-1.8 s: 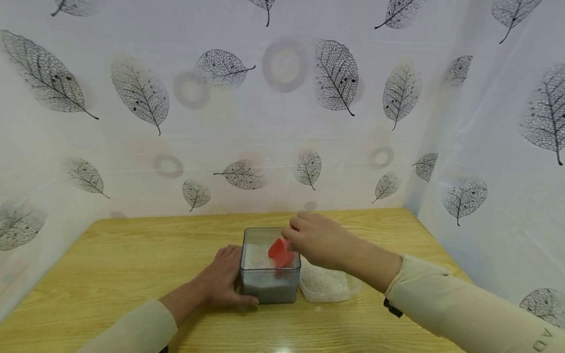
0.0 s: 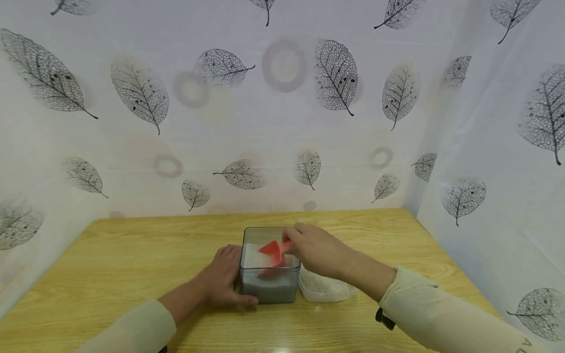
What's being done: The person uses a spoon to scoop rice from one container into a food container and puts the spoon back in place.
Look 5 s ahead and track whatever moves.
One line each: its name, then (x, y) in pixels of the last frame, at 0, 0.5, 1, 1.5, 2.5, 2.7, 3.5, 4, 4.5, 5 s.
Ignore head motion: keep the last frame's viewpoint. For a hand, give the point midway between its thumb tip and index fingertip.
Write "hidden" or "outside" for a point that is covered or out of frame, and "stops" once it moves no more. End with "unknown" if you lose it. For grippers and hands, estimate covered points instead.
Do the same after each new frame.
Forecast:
red plastic scoop: (274, 253) (269, 252) (268, 250) (272, 247) (294, 231) (304, 229) (348, 244) (367, 255) (371, 257) (372, 254)
right hand: (283, 250) (284, 247) (287, 245) (292, 243) (318, 228) (329, 228) (371, 242) (387, 251) (393, 251) (393, 248)

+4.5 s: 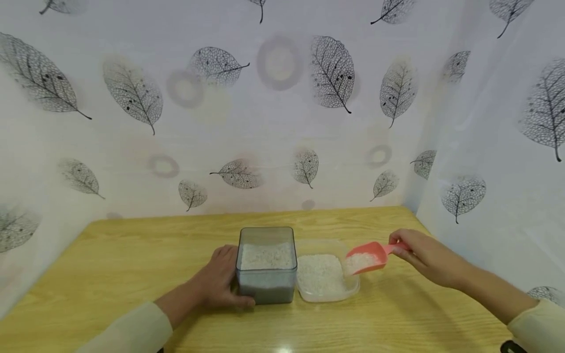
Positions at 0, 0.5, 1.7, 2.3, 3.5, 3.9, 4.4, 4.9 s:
red plastic scoop: (369, 257) (369, 254) (334, 222) (287, 239) (261, 262) (260, 262) (262, 259) (264, 254)
right hand: (391, 251) (391, 247) (357, 220) (308, 232) (275, 263) (274, 263) (275, 260) (278, 254)

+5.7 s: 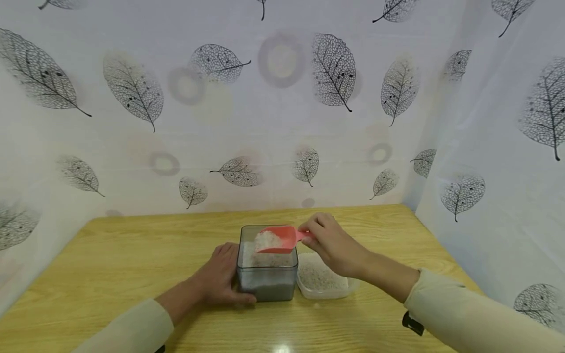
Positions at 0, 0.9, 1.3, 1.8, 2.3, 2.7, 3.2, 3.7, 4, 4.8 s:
red plastic scoop: (279, 239) (322, 231) (330, 245) (331, 264) (334, 266) (340, 259) (322, 222) (291, 231) (281, 236) (265, 248)
right hand: (300, 239) (343, 234) (350, 247) (349, 259) (350, 257) (354, 250) (341, 216) (308, 225) (294, 231) (276, 245)

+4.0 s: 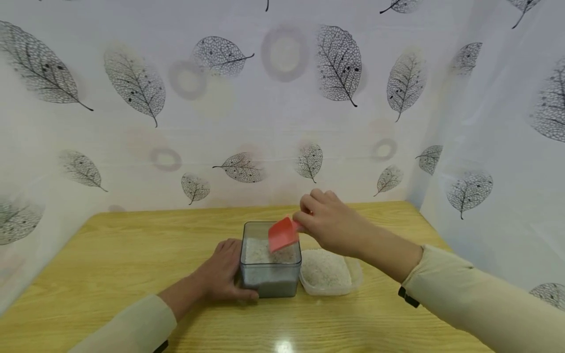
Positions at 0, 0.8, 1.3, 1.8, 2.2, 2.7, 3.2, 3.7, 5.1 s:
red plastic scoop: (284, 233) (268, 245) (266, 249) (265, 244) (269, 239) (276, 236) (286, 229) (306, 222) (360, 254)
right hand: (298, 229) (279, 242) (277, 245) (280, 238) (287, 236) (296, 234) (309, 227) (330, 221) (379, 250)

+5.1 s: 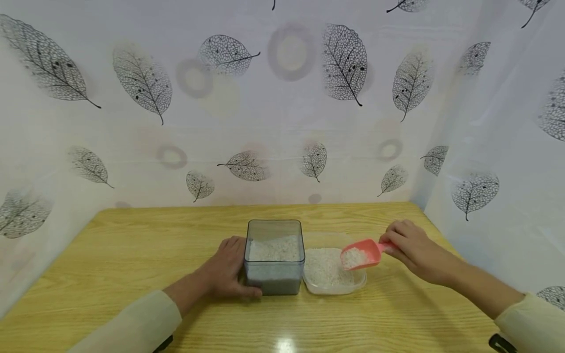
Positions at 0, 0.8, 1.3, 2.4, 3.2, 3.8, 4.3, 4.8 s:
red plastic scoop: (364, 254) (373, 252) (359, 238) (291, 237) (280, 252) (273, 255) stops
right hand: (383, 249) (391, 244) (379, 232) (305, 225) (286, 244) (281, 252) stops

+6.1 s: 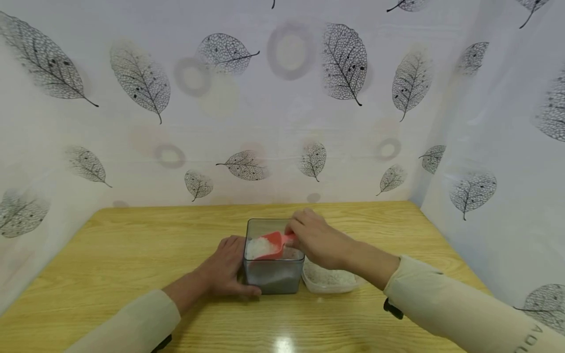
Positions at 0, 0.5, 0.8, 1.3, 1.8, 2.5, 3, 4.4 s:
red plastic scoop: (270, 246) (274, 243) (279, 238) (289, 226) (310, 217) (336, 236) (333, 244) (339, 215)
right hand: (286, 242) (293, 239) (299, 236) (311, 225) (333, 218) (357, 236) (352, 242) (356, 212)

